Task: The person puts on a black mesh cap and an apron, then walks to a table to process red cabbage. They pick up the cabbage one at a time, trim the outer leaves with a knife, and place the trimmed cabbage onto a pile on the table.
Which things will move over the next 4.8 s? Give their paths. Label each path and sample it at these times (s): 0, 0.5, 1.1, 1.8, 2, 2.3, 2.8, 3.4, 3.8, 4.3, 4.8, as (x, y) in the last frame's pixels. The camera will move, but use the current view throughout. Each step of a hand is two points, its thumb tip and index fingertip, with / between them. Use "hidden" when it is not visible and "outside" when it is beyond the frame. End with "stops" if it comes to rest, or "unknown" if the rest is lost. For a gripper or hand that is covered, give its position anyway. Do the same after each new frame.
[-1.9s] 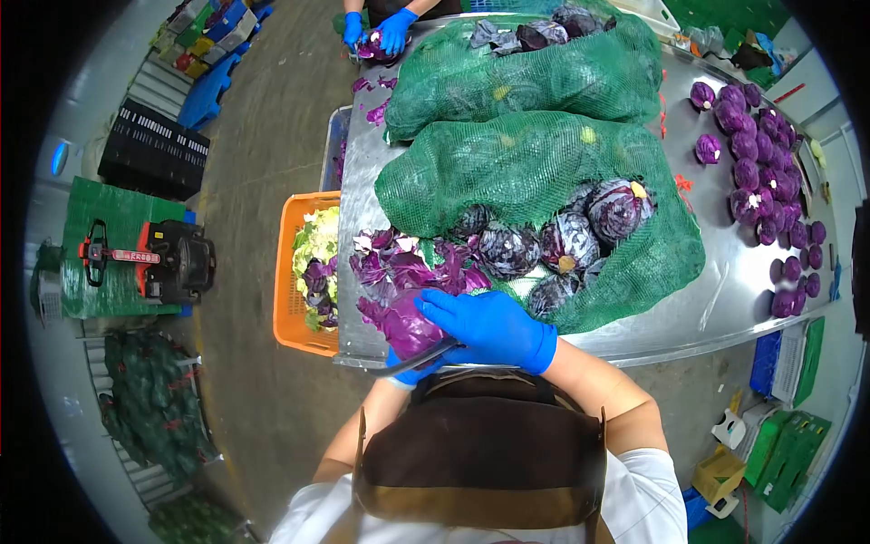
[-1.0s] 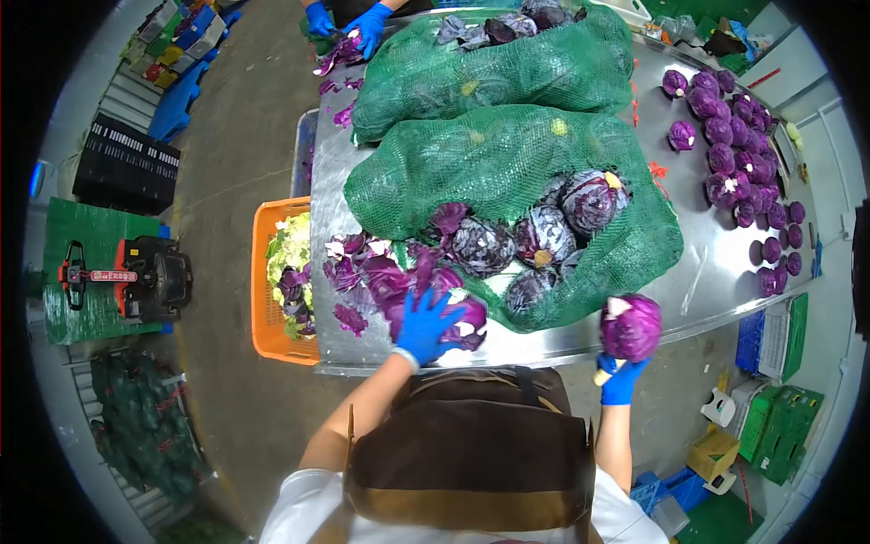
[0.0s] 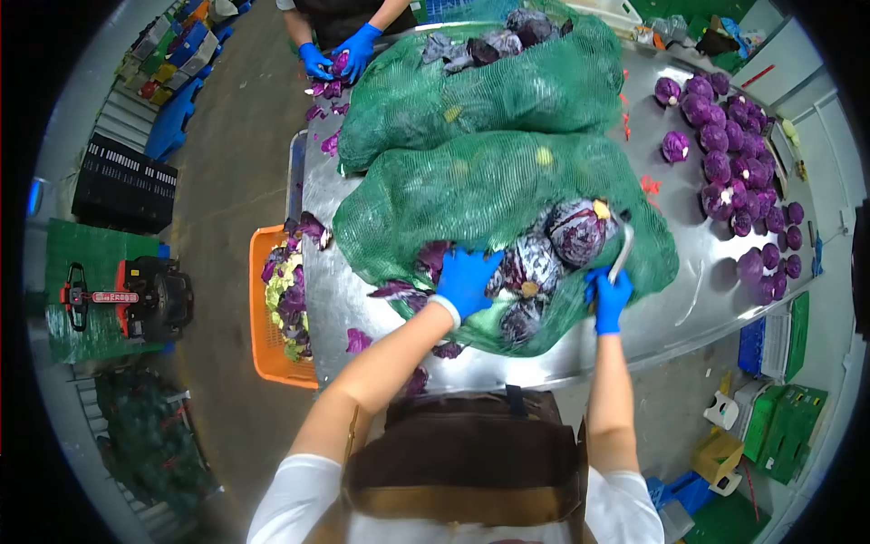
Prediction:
red cabbage: (476, 273) (434, 318) (378, 343) (393, 344) (392, 341) (375, 333) (364, 355) (387, 345) (385, 349) (395, 358) (389, 356)
curved knife: (621, 254) (493, 304) (414, 322) (421, 337) (416, 325) (411, 333) (414, 327) (371, 327) (383, 316) (407, 339) (404, 317)
left hand: (489, 301)/(500, 254) (428, 357)/(423, 333) (391, 368)/(356, 331) (407, 366)/(372, 327) (407, 362)/(368, 324) (385, 352)/(350, 314) (367, 380)/(339, 344) (385, 349)/(363, 321) (391, 362)/(361, 331) (393, 367)/(365, 336) (388, 373)/(363, 345)
right hand: (599, 274)/(597, 272) (490, 329)/(494, 303) (414, 348)/(415, 324) (431, 350)/(431, 345) (425, 338)/(424, 335) (426, 344)/(424, 340) (425, 342)/(427, 333) (392, 338)/(378, 320) (387, 317)/(381, 304) (409, 346)/(406, 332) (410, 325)/(410, 310)

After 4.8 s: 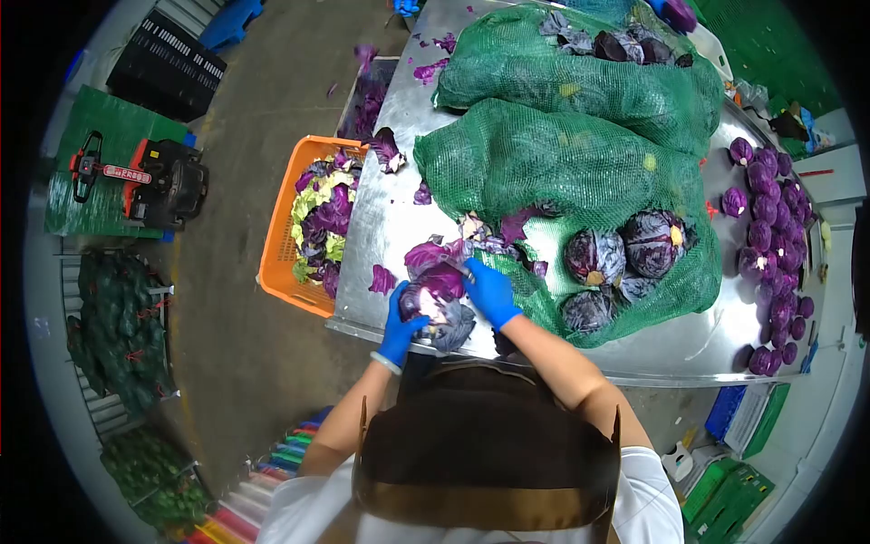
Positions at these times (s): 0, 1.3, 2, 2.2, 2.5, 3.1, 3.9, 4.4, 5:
red cabbage: (431, 302) (464, 287) (470, 280) (455, 296) (448, 286) (453, 280) (450, 293) (463, 288) (438, 297)
curved knife: (459, 267) (498, 240) (483, 231) (478, 260) (464, 263) (450, 273) (481, 260) stops
left hand: (430, 320)/(407, 283) (467, 321)/(431, 266) (479, 306)/(445, 260) (456, 326)/(431, 273) (433, 312)/(437, 263) (472, 301)/(436, 259) (466, 318)/(428, 271) (481, 312)/(447, 268) (439, 321)/(412, 280)
right hand: (464, 277)/(467, 262) (501, 265)/(505, 250) (491, 247)/(494, 238) (482, 265)/(488, 256) (465, 291)/(471, 259) (471, 289)/(464, 264) (470, 279)/(484, 248) (482, 296)/(483, 270) (478, 288)/(483, 269)

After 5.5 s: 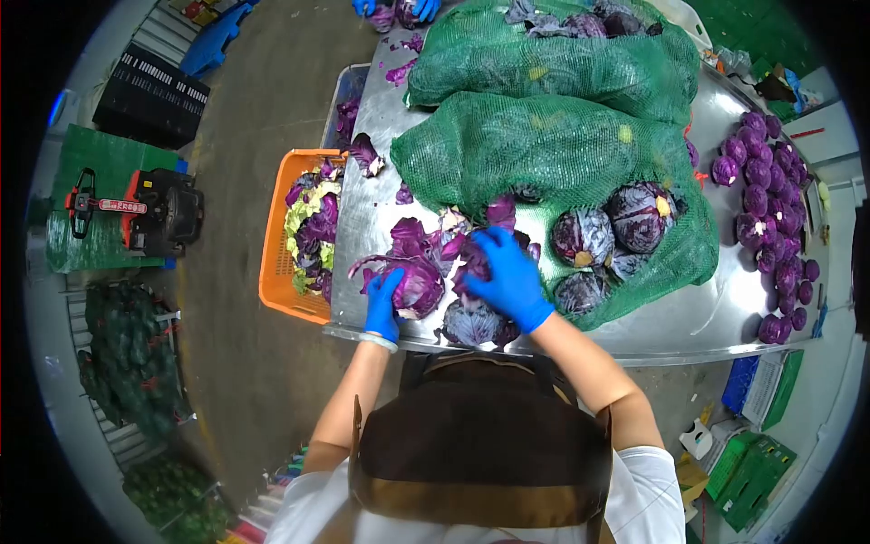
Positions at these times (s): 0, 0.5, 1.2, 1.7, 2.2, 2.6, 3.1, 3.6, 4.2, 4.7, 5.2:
red cabbage: (415, 288) (438, 291) (434, 286) (434, 295) (437, 297) (450, 311) (442, 301) (444, 297) (423, 286) (433, 281) (451, 285)
curved knife: (472, 228) (440, 276) (447, 288) (453, 273) (484, 272) (500, 231) (495, 227) (497, 236) (480, 278) (451, 266) (462, 263)
left hand: (398, 273)/(392, 270) (426, 274)/(408, 277) (428, 271)/(413, 268) (413, 276)/(424, 267) (434, 301)/(418, 266) (452, 329)/(430, 259) (448, 324)/(422, 250) (453, 322)/(416, 249) (388, 279)/(412, 260) (403, 276)/(435, 261) (454, 313)/(442, 257)
right hand: (474, 272)/(478, 236) (459, 291)/(452, 272) (455, 298)/(449, 283) (460, 299)/(464, 271) (480, 288)/(484, 261) (503, 261)/(512, 246) (484, 271)/(488, 259) (491, 271)/(493, 257) (462, 310)/(468, 264) (452, 303)/(465, 265) (468, 290)/(473, 267)

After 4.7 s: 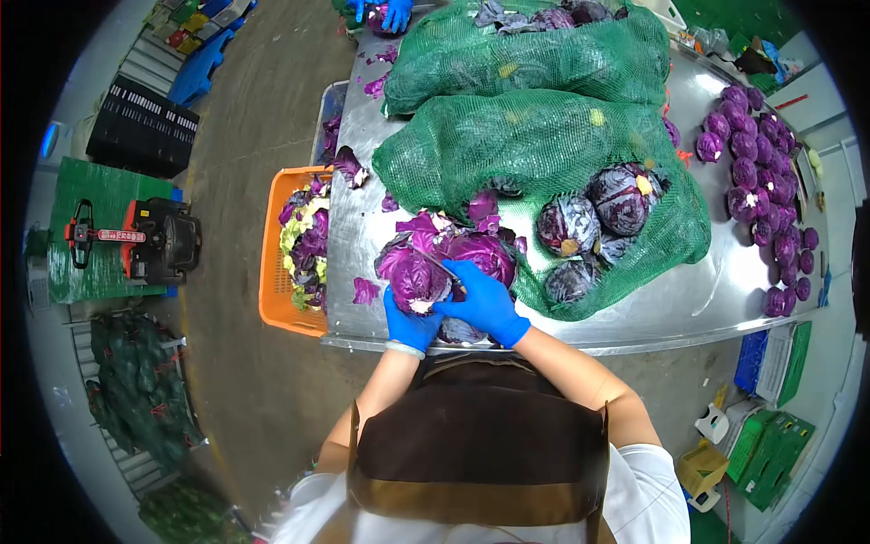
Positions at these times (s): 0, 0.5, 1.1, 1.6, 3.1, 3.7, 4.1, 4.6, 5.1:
red cabbage: (420, 282) (437, 283) (446, 274) (439, 277) (436, 293) (423, 290) (447, 298) (467, 310) (600, 324)
curved knife: (435, 264) (448, 261) (458, 241) (449, 255) (459, 236) (408, 293) (526, 203) (539, 210) (640, 315)
left hand: (391, 280)/(423, 263) (444, 312)/(428, 258) (465, 301)/(425, 258) (456, 313)/(412, 259) (445, 318)/(415, 278) (406, 277)/(412, 272) (420, 302)/(422, 271) (442, 339)/(434, 255) (516, 322)/(525, 286)
right hand: (439, 301)/(449, 262) (456, 287)/(460, 265) (468, 259)/(468, 248) (469, 270)/(467, 254) (478, 261)/(480, 251) (440, 306)/(442, 283) (515, 234)/(525, 220) (525, 237)/(539, 216) (616, 318)/(597, 304)

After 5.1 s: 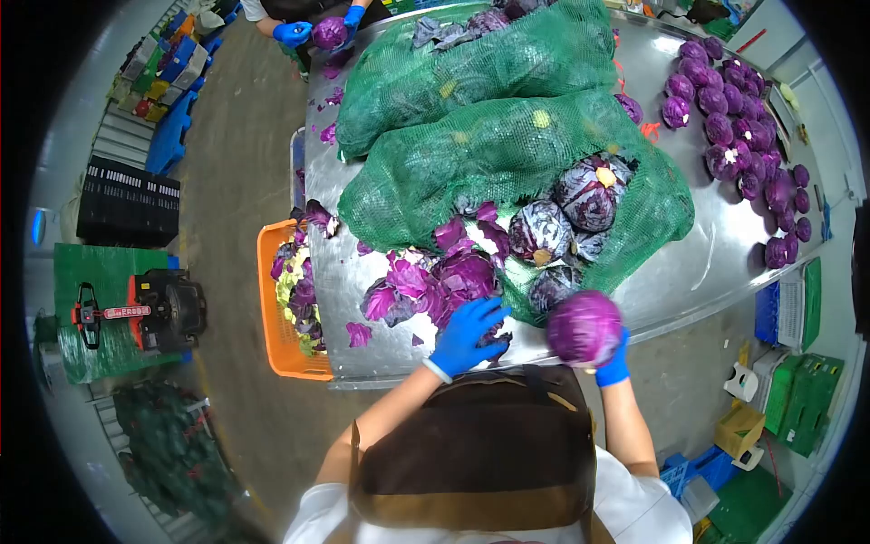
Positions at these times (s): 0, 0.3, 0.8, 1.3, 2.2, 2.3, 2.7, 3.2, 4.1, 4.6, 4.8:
red cabbage: (585, 329) (678, 295) (718, 235) (718, 235) hidden hidden hidden hidden hidden hidden hidden
red cabbage: (555, 288) (555, 288) (555, 288) (549, 296) (407, 324) (408, 321) (413, 309) (412, 303) (400, 345) (409, 335) (410, 331)
curved knife: (630, 308) (672, 336) (667, 234) (592, 283) (436, 316) (440, 317) (443, 300) (445, 297) (495, 270) (392, 312) (417, 280)
bunch of loose purple cabbage leaves: (442, 288) (391, 280) (293, 275) (298, 282) stops
left hand: (499, 343)/(502, 306) (435, 332)/(431, 303) (359, 254)/(353, 239) (538, 297)/(537, 278) (409, 336)/(384, 304) (412, 332)/(386, 300) (418, 320)/(392, 287) (414, 311)/(396, 281) (404, 352)/(376, 322) (420, 341)/(380, 319) (427, 343)/(381, 319)
right hand: (605, 317)/(583, 306) (696, 310)/(687, 297) (641, 242)/(637, 227) (578, 320)/(581, 292) (452, 333)/(447, 319) (452, 333)/(449, 322) (457, 315)/(453, 307) (460, 315)/(458, 307) (494, 292)/(498, 287) (419, 325)/(409, 308) (427, 300)/(422, 287)

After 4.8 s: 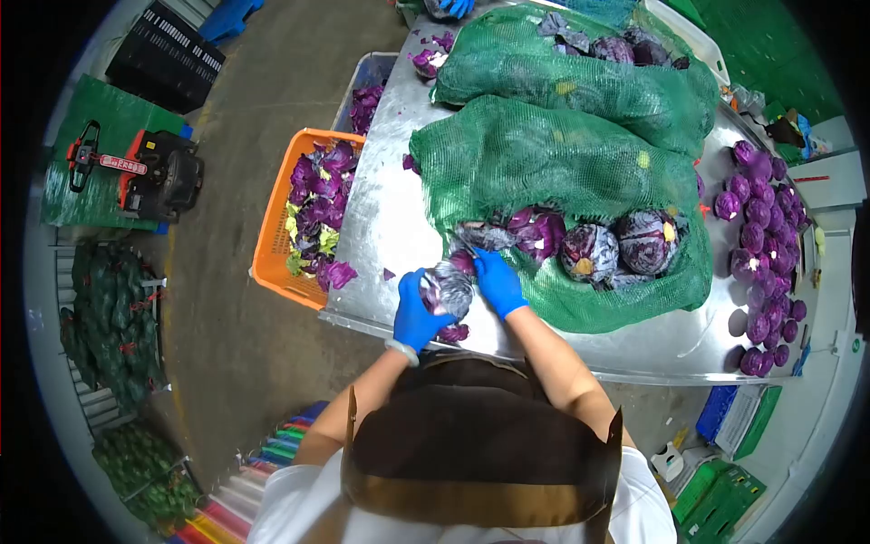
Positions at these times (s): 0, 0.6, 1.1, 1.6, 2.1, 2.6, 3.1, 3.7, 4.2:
red cabbage: (444, 291) (449, 286) (455, 276) (464, 287) (462, 278) (481, 274) (467, 302) (472, 281) (471, 304)
curved knife: (465, 245) (454, 260) (448, 235) (490, 240) (487, 257) (491, 238) (508, 251) (474, 258) (511, 237)
left hand: (452, 309)/(416, 267) (452, 299)/(421, 260) (474, 284)/(433, 247) (462, 315)/(449, 257) (476, 299)/(435, 252) (486, 303)/(466, 243) (458, 329)/(464, 270) (488, 301)/(453, 257) (475, 328)/(456, 276)
right hand: (468, 267)/(465, 253) (468, 282)/(463, 260) (471, 255)/(469, 243) (490, 247)/(497, 232) (486, 280)/(490, 265) (498, 257)/(501, 248) (509, 276)/(518, 258) (488, 278)/(485, 255) (504, 259)/(514, 245)

